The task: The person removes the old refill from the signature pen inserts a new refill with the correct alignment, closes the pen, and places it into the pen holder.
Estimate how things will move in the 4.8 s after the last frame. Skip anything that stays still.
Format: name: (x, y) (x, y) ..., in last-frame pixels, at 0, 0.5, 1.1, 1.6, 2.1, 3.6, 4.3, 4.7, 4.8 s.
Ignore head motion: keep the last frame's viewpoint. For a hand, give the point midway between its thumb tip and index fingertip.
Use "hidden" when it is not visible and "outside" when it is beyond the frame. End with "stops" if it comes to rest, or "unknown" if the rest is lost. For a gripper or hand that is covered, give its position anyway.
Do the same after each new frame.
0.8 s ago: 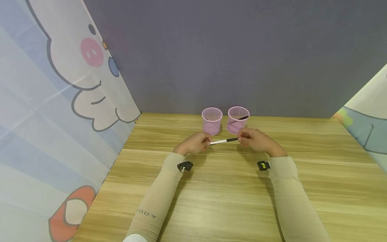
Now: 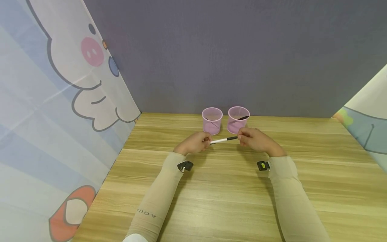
black and white signature pen: (224, 140) (225, 139) (225, 138) (225, 135) (226, 134) (229, 127) (236, 117) (250, 106) (250, 107)
left hand: (211, 145) (211, 143) (211, 141) (211, 140) (212, 140) (216, 135) (213, 124) (202, 120) (199, 120)
right hand: (241, 140) (242, 140) (243, 139) (242, 136) (242, 135) (248, 124) (257, 113) (269, 104) (269, 104)

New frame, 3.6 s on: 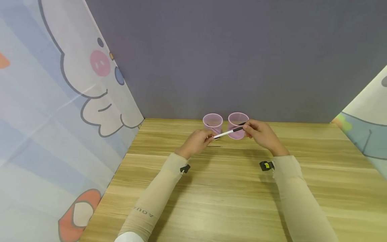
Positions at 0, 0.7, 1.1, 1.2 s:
black and white signature pen: (229, 132) (235, 122) (248, 112) (248, 113)
left hand: (215, 140) (213, 129) (202, 126) (199, 125)
right hand: (246, 130) (255, 119) (266, 111) (266, 110)

